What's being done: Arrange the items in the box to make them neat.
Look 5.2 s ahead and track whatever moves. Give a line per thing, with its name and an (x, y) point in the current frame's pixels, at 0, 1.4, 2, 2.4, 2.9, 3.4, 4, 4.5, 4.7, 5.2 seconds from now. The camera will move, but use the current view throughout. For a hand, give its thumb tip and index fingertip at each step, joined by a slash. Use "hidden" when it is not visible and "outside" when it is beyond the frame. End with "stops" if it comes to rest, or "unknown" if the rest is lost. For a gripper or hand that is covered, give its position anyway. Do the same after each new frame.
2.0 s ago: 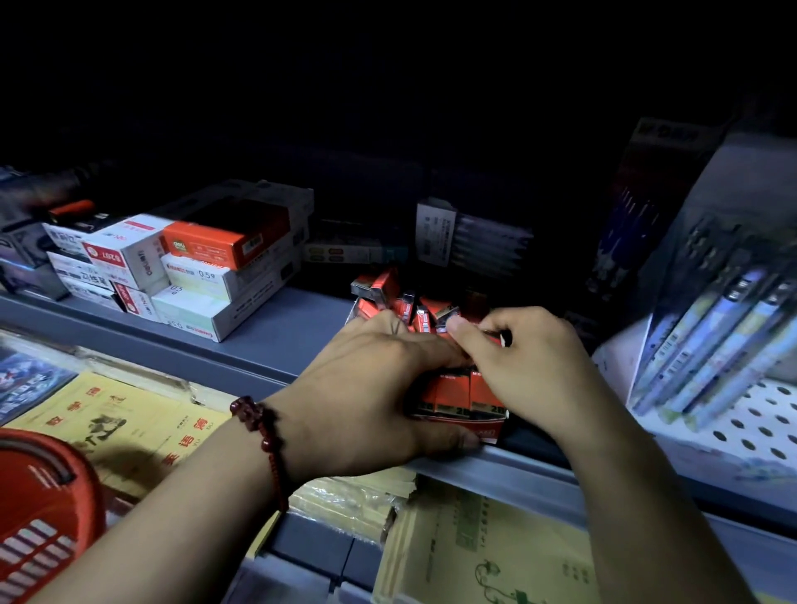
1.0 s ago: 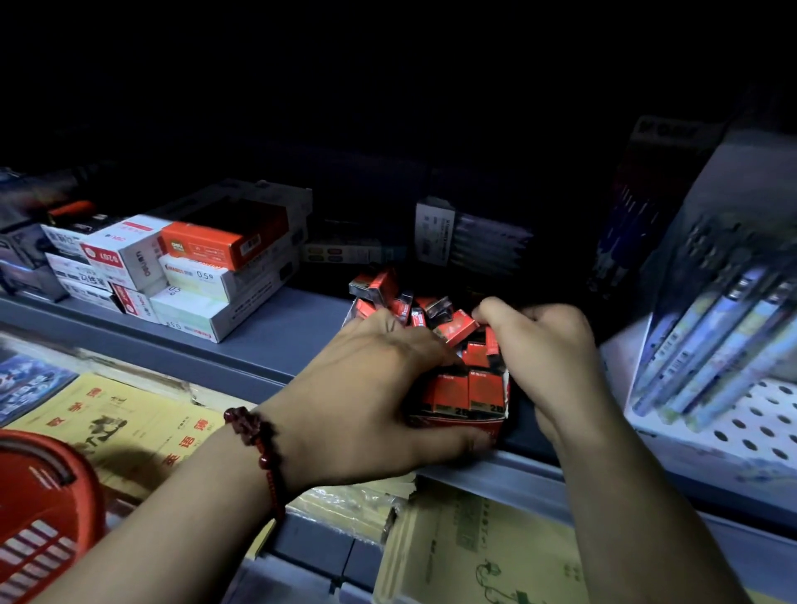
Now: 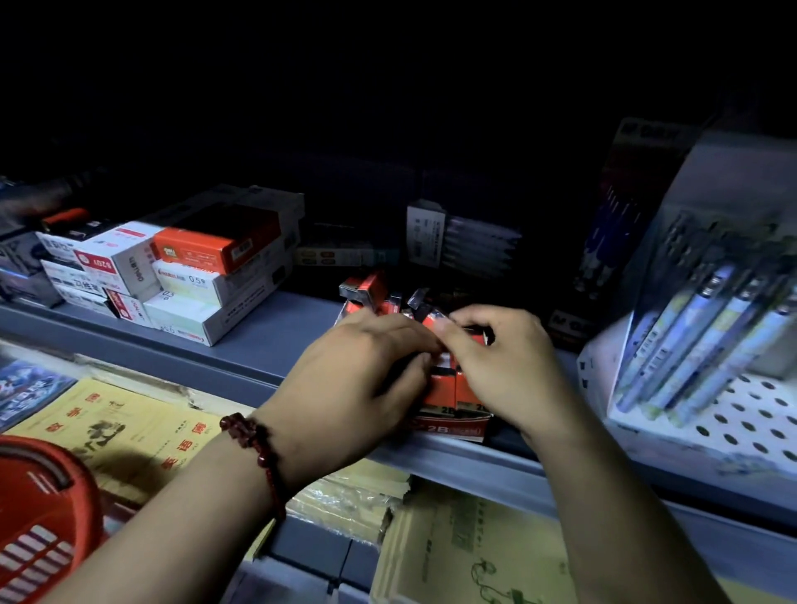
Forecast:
red-sleeved 2B eraser: (410, 323) (410, 323) (410, 323) (415, 329) (416, 329) (415, 329) (415, 329) (413, 336) stops
left hand: (429, 357)/(444, 354) (419, 350)/(421, 339) (445, 353)/(413, 378) (443, 355)/(412, 387) (443, 357)/(413, 386) (444, 357)/(420, 378) (438, 357)/(419, 374) (369, 320)/(387, 305) (376, 339)/(394, 315) (374, 340)/(394, 321)
right hand: (436, 307)/(433, 318) (449, 315)/(445, 338) (473, 324)/(458, 328) (479, 327)/(463, 333) (477, 325)/(463, 328) (455, 317)/(459, 325) (472, 307)/(471, 331) (417, 335)/(415, 295) (418, 333)/(408, 293) (397, 347)/(405, 305)

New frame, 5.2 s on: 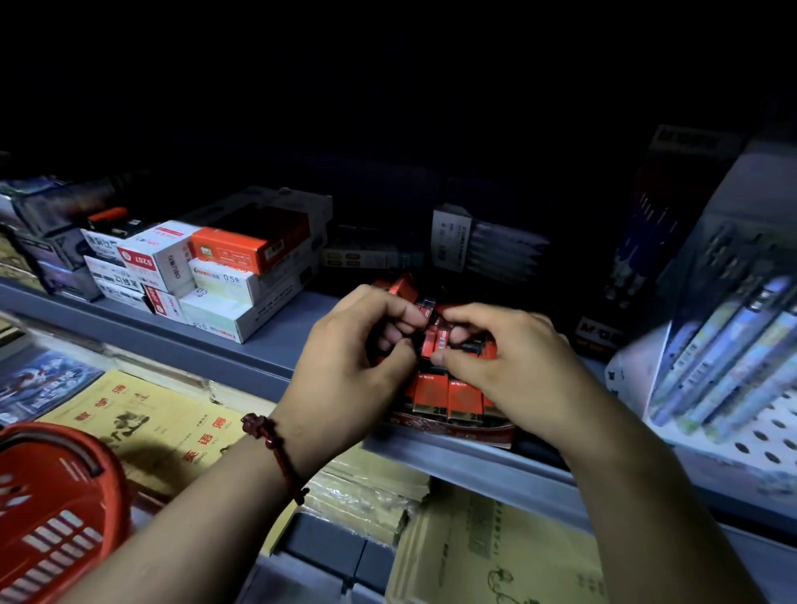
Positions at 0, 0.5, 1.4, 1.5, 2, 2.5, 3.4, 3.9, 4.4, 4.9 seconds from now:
red-sleeved 2B eraser: (438, 342) (446, 331) (467, 314) (469, 331) (448, 348) (464, 358) stops
red-sleeved 2B eraser: hidden hidden hidden hidden hidden (477, 331) (442, 326) (465, 320) (440, 328) (438, 348)
left hand: (402, 342)/(423, 324) (421, 347)/(436, 323) (442, 361)/(441, 305) (437, 359)/(441, 323) (450, 340)/(417, 356) (450, 333)/(410, 355) (412, 319)/(412, 300) (392, 306)/(393, 279) (380, 329)/(407, 329) (381, 329)/(406, 334)
right hand: (426, 350)/(433, 308) (451, 345)/(458, 306) (479, 317)/(485, 310) (479, 326)/(480, 308) (455, 344)/(470, 346) (485, 340)/(481, 330) (446, 338)/(459, 298) (472, 308)/(466, 275) (445, 315)/(464, 319) (446, 324)/(452, 340)

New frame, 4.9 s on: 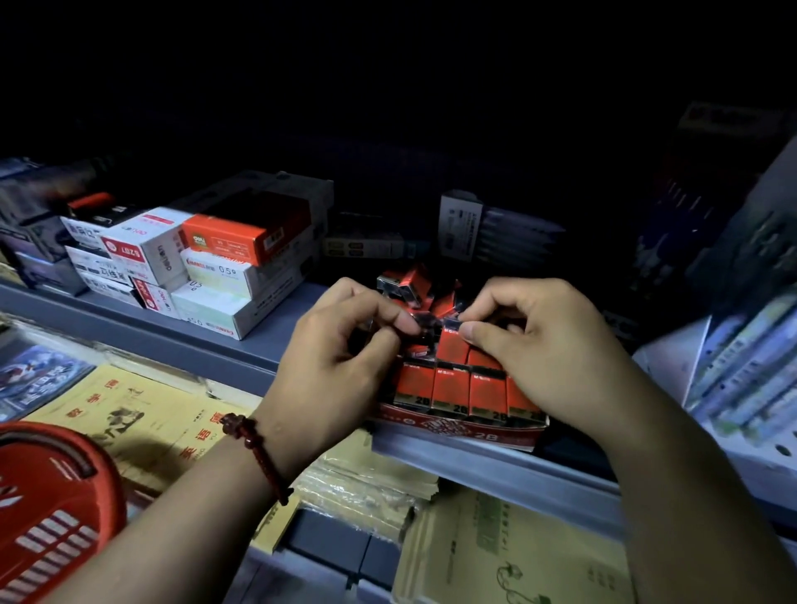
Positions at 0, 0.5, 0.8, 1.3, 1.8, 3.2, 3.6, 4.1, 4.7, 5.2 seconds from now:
red-sleeved 2B eraser: (405, 286) (405, 286) (405, 286) (405, 285) (427, 298) hidden hidden hidden hidden hidden
red-sleeved 2B eraser: hidden hidden hidden hidden (407, 292) (411, 288) (438, 311) (473, 329) (481, 349) (486, 357)
left hand: (392, 325)/(419, 330) (382, 325)/(393, 324) (382, 319)/(380, 299) (402, 293)/(399, 267) (410, 314)/(401, 280) (416, 304)/(416, 257) (428, 351)/(442, 274) (424, 347)/(437, 285) (392, 330)/(388, 304) (405, 311)/(396, 299)
right hand: (461, 319)/(468, 335) (467, 332)/(465, 355) (460, 319)/(449, 321) (423, 309)/(422, 261) (422, 319)/(446, 239) (466, 335)/(450, 331) (481, 282)/(470, 280) (488, 309)/(488, 297) (504, 337)/(492, 335) (406, 314)/(414, 291)

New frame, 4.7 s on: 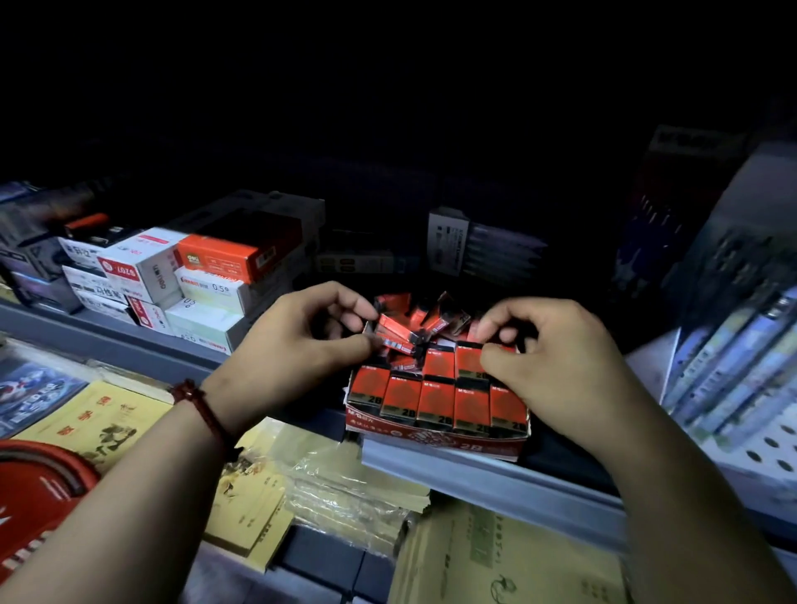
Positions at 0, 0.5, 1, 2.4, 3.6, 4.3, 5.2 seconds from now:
red cardboard eraser display box: (440, 385) (440, 385) (440, 385) (440, 385) (461, 433) stops
red-sleeved 2B eraser: (470, 361) (475, 368) (480, 375) (480, 375) (480, 375) hidden hidden
red-sleeved 2B eraser: (395, 330) (404, 321) (492, 297) hidden (494, 365) hidden hidden
red-sleeved 2B eraser: (405, 362) (405, 362) (405, 362) (406, 360) (420, 414) (415, 408) (396, 411)
red-sleeved 2B eraser: hidden hidden hidden hidden (391, 404) hidden (385, 378)
left hand: (380, 344)/(377, 319) (392, 326)/(384, 314) (388, 352)/(399, 339) (396, 341)/(392, 343) (373, 394)/(365, 416) (415, 399)/(385, 407) (398, 336)/(382, 349)
right hand: (489, 350)/(476, 348) (394, 328)/(401, 306) (501, 292)/(531, 348) (411, 339)/(394, 340) (529, 386)/(553, 429) (418, 411)/(399, 394) (402, 397)/(404, 388)

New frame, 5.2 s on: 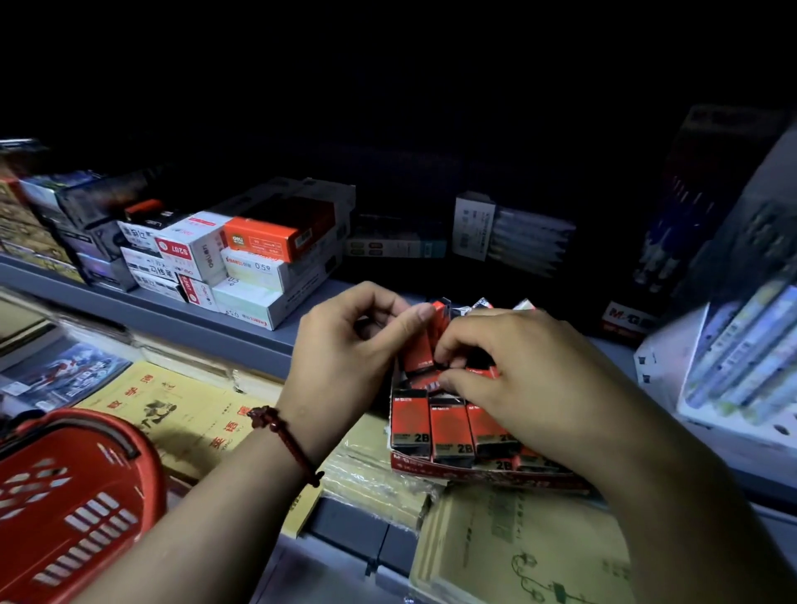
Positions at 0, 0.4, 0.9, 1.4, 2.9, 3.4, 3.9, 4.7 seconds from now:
red-sleeved 2B eraser: (427, 380) (424, 379) (422, 377) (432, 354) (447, 380) stops
red-sleeved 2B eraser: (416, 350) (416, 348) (417, 337) (416, 327) (398, 321) (400, 314) (394, 324) (417, 377)
left hand: (429, 309)/(414, 323) (422, 310)/(413, 322) (415, 341)/(420, 316) (409, 336)/(422, 319) (392, 318)/(402, 295) (393, 326)/(383, 308) (395, 322)/(414, 291) (422, 361)/(424, 359)
right hand: (433, 366)/(435, 358) (431, 361)/(436, 354) (446, 370)/(431, 349) (457, 337)/(443, 338) (450, 342)/(437, 347) (449, 358)/(417, 352) (456, 344)/(430, 352) (474, 332)/(447, 341)

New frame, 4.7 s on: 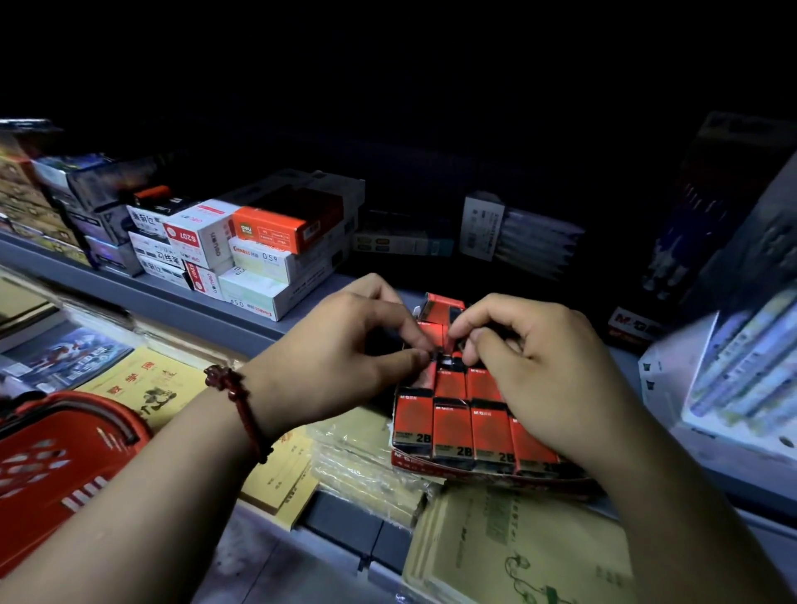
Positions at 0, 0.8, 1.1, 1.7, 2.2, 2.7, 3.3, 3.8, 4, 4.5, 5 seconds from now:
red-sleeved 2B eraser: (442, 310) (447, 311) (447, 298) (458, 355) (460, 347) (466, 344) stops
red-sleeved 2B eraser: (430, 334) (430, 334) (430, 334) (426, 340) (428, 331) (419, 298) (417, 331) (445, 313) (442, 329) (423, 340) (428, 336)
left hand: (426, 358)/(428, 356) (436, 308)/(434, 290) (421, 299)/(427, 293) (399, 334)/(427, 332) (439, 329)/(443, 297) (417, 307)/(429, 281) (405, 331)/(424, 298) (419, 335)/(428, 319) (421, 322)/(432, 297) (422, 337)/(431, 314) (433, 362)/(425, 363)
right hand: (480, 331)/(453, 339) (492, 322)/(466, 326) (481, 322)/(471, 323) (471, 329)/(466, 331) (463, 361)/(449, 351) (478, 332)/(471, 316) (475, 334)/(463, 326) (464, 323)/(458, 330) (460, 330)/(453, 342) (476, 309)/(465, 322) (492, 309)/(468, 315)

